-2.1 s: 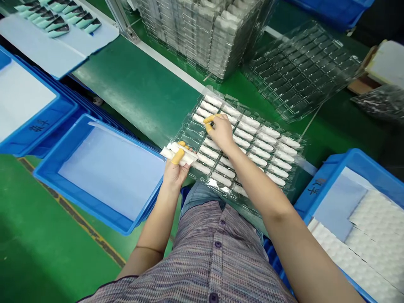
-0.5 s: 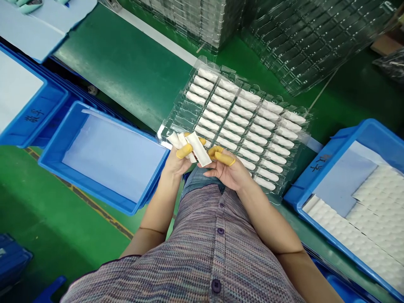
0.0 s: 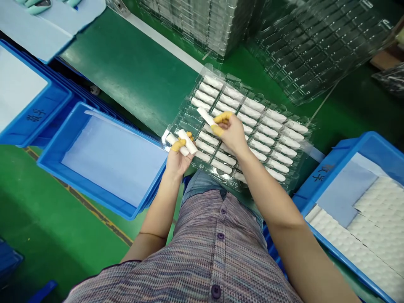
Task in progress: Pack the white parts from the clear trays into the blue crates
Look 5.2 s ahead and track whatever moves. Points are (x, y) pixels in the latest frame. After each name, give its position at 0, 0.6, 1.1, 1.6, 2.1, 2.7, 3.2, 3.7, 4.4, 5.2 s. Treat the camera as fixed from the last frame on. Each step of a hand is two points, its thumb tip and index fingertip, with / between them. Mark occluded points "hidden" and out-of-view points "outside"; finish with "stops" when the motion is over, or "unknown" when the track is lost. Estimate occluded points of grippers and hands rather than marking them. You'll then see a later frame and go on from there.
white plastic part: (207, 118) (194, 110) stops
white plastic part: (187, 141) (188, 138) (193, 141) (200, 149) (198, 148) (188, 117) (190, 121) stops
white plastic part: (175, 143) (171, 143) (173, 145) (178, 145) (178, 145) (174, 140) (194, 149) (200, 154) (189, 125) (190, 131)
left hand: (187, 136)/(188, 135) (186, 136)/(182, 130) (192, 142)/(185, 132) (196, 147)/(197, 133) (184, 138)/(189, 130) (171, 136)/(172, 130) (192, 145)/(190, 132) (194, 149)/(196, 131) (184, 143)/(179, 128) (192, 152)/(197, 134)
right hand: (209, 128)/(214, 123) (204, 118)/(198, 117) (197, 137)/(196, 139) (210, 157)/(209, 155) (207, 154)/(208, 151) (199, 121)/(193, 120) (200, 160)/(201, 158) (212, 160)/(205, 158) (199, 133)/(194, 127) (261, 167)/(255, 164)

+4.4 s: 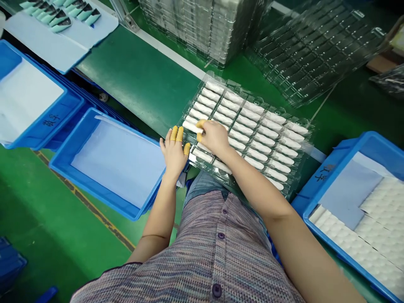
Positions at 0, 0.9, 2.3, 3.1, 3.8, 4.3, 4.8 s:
bunch of white plastic parts: hidden hidden (340, 155) (298, 225) (283, 217) (279, 212) (277, 212)
bunch of white plastic parts: hidden hidden hidden hidden (314, 218) (317, 219) (335, 197)
left hand: (187, 144)/(183, 130) (195, 152)/(200, 134) (247, 169)/(245, 149) (310, 219)/(301, 215) (294, 209)/(287, 204) (290, 205)/(283, 200) (288, 205)/(280, 199)
right hand: (201, 135)/(197, 129) (262, 165)/(256, 163) (325, 164)/(345, 141) (322, 229)/(326, 203) (318, 213)/(316, 207) (315, 211)/(319, 210) (340, 193)/(339, 188)

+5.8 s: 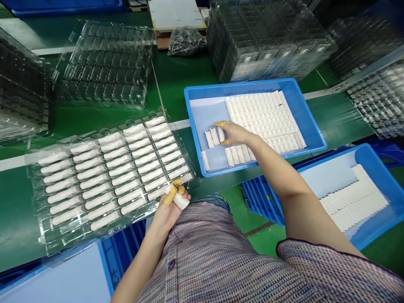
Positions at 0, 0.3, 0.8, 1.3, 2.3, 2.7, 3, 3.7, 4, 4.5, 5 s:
bunch of white plastic parts: (178, 198) (178, 198) (177, 199) (175, 199) (119, 217) (126, 221) (118, 218) (133, 212) (133, 211) (132, 212) (152, 227)
bunch of white plastic parts: (215, 136) (212, 139) (209, 141) (203, 151) (143, 193) hidden hidden hidden hidden hidden hidden
left hand: (175, 188)/(179, 182) (175, 188)/(179, 183) (174, 189)/(178, 183) (172, 187)/(179, 182) (132, 208)/(125, 202) (144, 209)/(124, 206) (139, 208)/(116, 203) (151, 212)/(130, 195) (152, 211)/(130, 194) (150, 215)/(130, 194) (156, 214)/(160, 212)
right hand: (222, 144)/(213, 126) (217, 147)/(205, 128) (210, 152)/(198, 135) (199, 170)/(186, 142) (130, 222)/(125, 188) (108, 218)/(114, 224) (119, 189)/(115, 205) (126, 191)/(132, 195) (126, 191)/(132, 194) (124, 193)/(130, 195) (125, 224)/(124, 211)

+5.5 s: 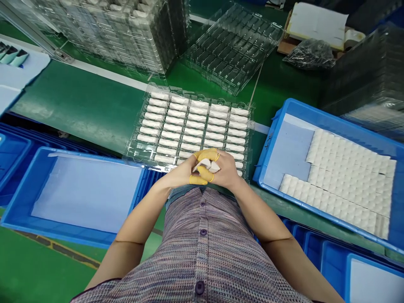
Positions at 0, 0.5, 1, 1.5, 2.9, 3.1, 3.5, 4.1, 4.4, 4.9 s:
bunch of white plastic parts: (206, 166) (197, 166) (203, 163) (199, 166) (174, 156) (175, 156) (170, 159) (152, 161) (122, 168) (123, 168)
white plastic part: hidden hidden hidden hidden (190, 154) (192, 155) (186, 159) (172, 159) (160, 143) (143, 146)
left hand: (207, 182)/(211, 157) (204, 172)/(200, 162) (202, 181)/(199, 148) (213, 180)/(204, 158) (187, 151)/(179, 147) (187, 152)/(179, 145) (177, 153)/(177, 143) (152, 151)/(155, 147) (112, 161)/(116, 159) (115, 159)/(116, 161)
right hand: (196, 167)/(199, 163) (193, 180)/(191, 144) (201, 151)/(201, 151) (194, 154)/(195, 159) (198, 163)/(197, 160) (195, 165)/(199, 165) (196, 164)/(195, 162) (177, 162)/(177, 162) (161, 149)/(162, 143) (148, 147)/(145, 146)

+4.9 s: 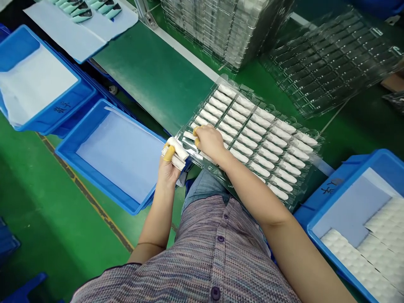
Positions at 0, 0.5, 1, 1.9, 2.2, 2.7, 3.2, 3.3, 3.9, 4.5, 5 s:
bunch of white plastic parts: (176, 153) (178, 152) (183, 157) (187, 161) (169, 148) (171, 150) (171, 153) (172, 153) (230, 123) (289, 104) (286, 106)
white plastic part: hidden hidden (196, 149) (201, 162) (203, 144) (186, 141) (192, 145) (192, 145) hidden hidden hidden
empty clear plastic tray: (331, 61) (331, 61) (331, 61) (331, 61) (331, 61) (331, 61) (331, 61) (331, 61) (322, 66) (321, 68) (311, 61)
left hand: (175, 143)/(170, 144) (178, 141)/(174, 142) (193, 149)/(187, 141) (196, 156)/(202, 144) (182, 145)/(177, 139) (181, 150)/(177, 140) (183, 151)/(180, 145) (184, 151)/(179, 147) (244, 125)/(239, 122) (281, 104)/(286, 107) (280, 105)/(283, 107)
right hand: (199, 140)/(195, 137) (195, 137)/(194, 133) (199, 157)/(203, 158) (215, 168)/(208, 165) (203, 152)/(206, 145) (192, 147)/(190, 150) (223, 132)/(214, 130) (226, 133)/(217, 132) (304, 110)/(300, 110) (310, 110)/(303, 110) (348, 82)/(338, 83)

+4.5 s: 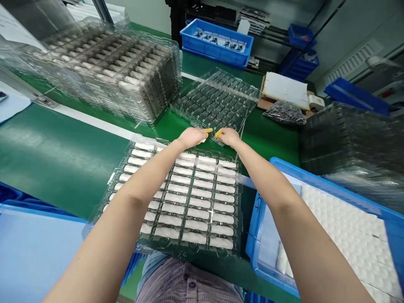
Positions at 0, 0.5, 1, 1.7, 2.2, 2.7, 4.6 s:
bunch of white plastic parts: (203, 139) (203, 140) (203, 138) (220, 124) (190, 128) (132, 136) hidden
empty clear plastic tray: (218, 104) (210, 100) (231, 50) (224, 65) (236, 117) (338, 84) hidden
empty clear plastic tray: hidden (216, 116) (222, 106) (219, 112) hidden hidden (234, 150)
left hand: (196, 140)/(203, 141) (198, 140)/(202, 141) (199, 142)/(202, 141) (218, 130)/(219, 124) unknown
right hand: (220, 138)/(217, 138) (229, 116)/(225, 117) (242, 40)/(245, 44) (271, 88)/(267, 69) (295, 169)/(288, 168) unknown

